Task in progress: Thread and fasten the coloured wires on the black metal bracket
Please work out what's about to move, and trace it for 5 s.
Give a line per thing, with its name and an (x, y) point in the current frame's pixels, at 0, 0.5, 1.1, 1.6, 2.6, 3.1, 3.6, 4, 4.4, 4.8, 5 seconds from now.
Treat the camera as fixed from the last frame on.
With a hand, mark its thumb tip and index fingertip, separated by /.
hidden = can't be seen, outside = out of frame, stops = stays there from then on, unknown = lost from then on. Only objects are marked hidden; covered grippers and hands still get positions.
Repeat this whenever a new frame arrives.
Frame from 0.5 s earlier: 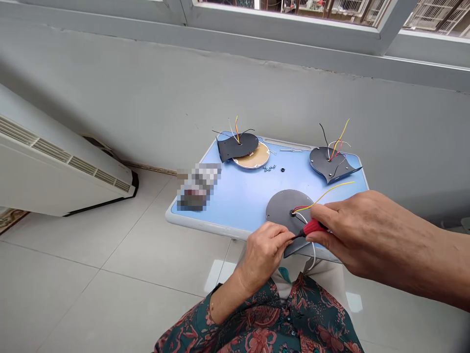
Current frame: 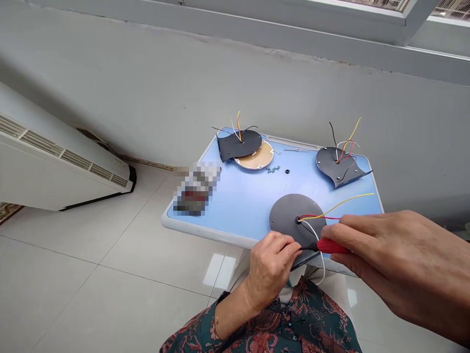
red and black screwdriver: (321, 244) (320, 243) (316, 242) (325, 235) (319, 241) (317, 248) (324, 249) (327, 250) (323, 246) (326, 247) (321, 244)
small silver screw: hidden hidden hidden hidden hidden (300, 257) (300, 254) (300, 248) stops
left hand: (300, 248)/(302, 248) (297, 247)/(302, 246) (297, 248)/(300, 248) (299, 249)/(300, 248) (298, 246)/(300, 249) (285, 252)/(300, 239) (289, 246)/(299, 244) stops

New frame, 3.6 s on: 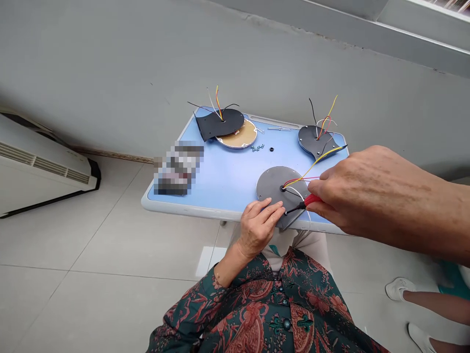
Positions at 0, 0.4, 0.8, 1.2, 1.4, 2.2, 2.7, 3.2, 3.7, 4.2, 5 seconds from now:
red and black screwdriver: (306, 203) (309, 208) (305, 206) (308, 207) (304, 204) (301, 206) (297, 208) (306, 201) (326, 207) (355, 203) (326, 189)
small silver screw: (286, 214) (287, 213) (286, 213) (287, 214) (286, 214) (288, 213) (286, 212) (287, 212) (248, 164) stops
left hand: (277, 214)/(285, 210) (277, 214)/(286, 207) (277, 214)/(286, 207) (278, 214)/(286, 207) (278, 213)/(285, 207) (278, 214)/(285, 208) (278, 212)/(283, 208) (278, 213)/(285, 207) (275, 221)/(286, 210) (287, 209)/(289, 211) (265, 191)/(268, 190)
right hand: (313, 197)/(336, 206) (322, 206)/(332, 210) (308, 192)/(326, 209) (307, 205)/(313, 202) (323, 199)/(321, 205) (304, 195)/(306, 200) (325, 205)/(318, 217) (313, 198)/(321, 208) (323, 203)/(345, 218) (350, 207)/(351, 215) (317, 190)/(310, 192)

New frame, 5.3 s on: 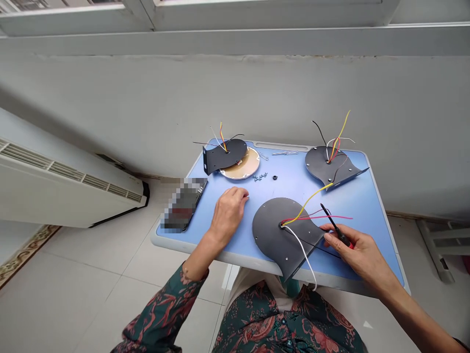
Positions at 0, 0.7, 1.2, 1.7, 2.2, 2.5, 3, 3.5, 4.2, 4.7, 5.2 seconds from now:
left hand: (246, 196)/(248, 197) (255, 219)/(261, 212) (254, 223)/(260, 214) (253, 223)/(260, 213) (254, 222)/(259, 214) (254, 222)/(259, 215) (255, 223)/(258, 214) (255, 224)/(259, 214) (254, 226)/(258, 214) (255, 227)/(258, 214) (257, 222)/(254, 206)

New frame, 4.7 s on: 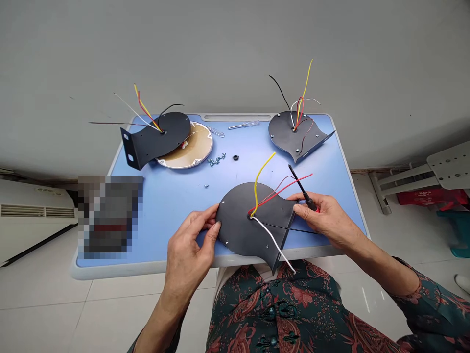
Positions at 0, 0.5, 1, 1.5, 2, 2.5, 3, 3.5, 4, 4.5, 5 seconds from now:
black metal bracket with coloured wires: (253, 218) (253, 217) (253, 219) (253, 230) (253, 232) (252, 229) (253, 227) stops
red and black screwdriver: (306, 196) (305, 197) (306, 201) (308, 201) (309, 200) (311, 200) (312, 202) (311, 202) (309, 203) stops
left hand: (218, 222)/(220, 205) (219, 216)/(216, 197) (223, 216)/(219, 197) (236, 206)/(238, 188) (209, 232)/(212, 206) (234, 263)/(214, 211) (236, 256)/(218, 208) stops
right hand: (291, 207)/(286, 204) (291, 209)/(285, 205) (290, 213)/(285, 209) (292, 215)/(286, 212) (289, 218)/(287, 210) (289, 219)/(290, 208) (292, 217)/(289, 210) (292, 218)/(289, 210) (291, 219)/(285, 210) (291, 225)/(283, 214) (290, 223)/(283, 208)

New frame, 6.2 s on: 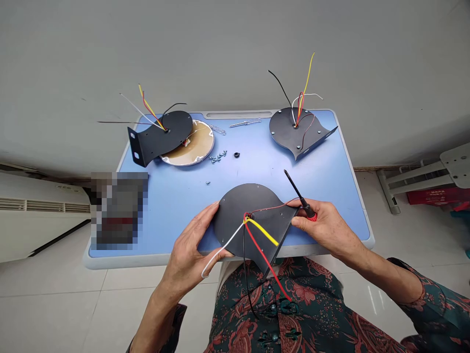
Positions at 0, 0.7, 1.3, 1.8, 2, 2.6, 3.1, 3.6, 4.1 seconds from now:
left hand: (233, 246)/(219, 204) (233, 248)/(218, 204) (233, 247)/(217, 204) (233, 250)/(217, 205) (233, 251)/(218, 206) (240, 256)/(222, 204) (239, 252)/(225, 205) (243, 258)/(231, 194) (248, 254)/(251, 195)

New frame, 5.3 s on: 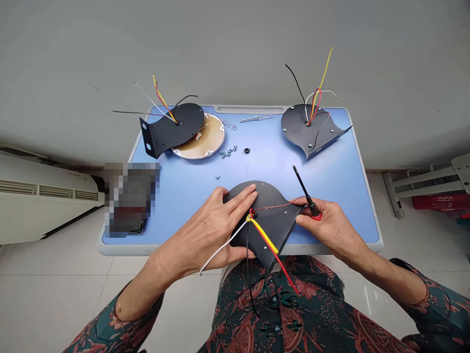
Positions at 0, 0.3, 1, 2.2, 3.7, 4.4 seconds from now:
red and black screwdriver: (309, 200) (308, 200) (307, 201) (215, 174) (290, 193) (290, 196)
right hand: (293, 216)/(286, 205) (293, 217)/(285, 206) (293, 217)/(284, 206) (217, 178)/(214, 178) (289, 210)/(282, 209) (295, 208)/(291, 213)

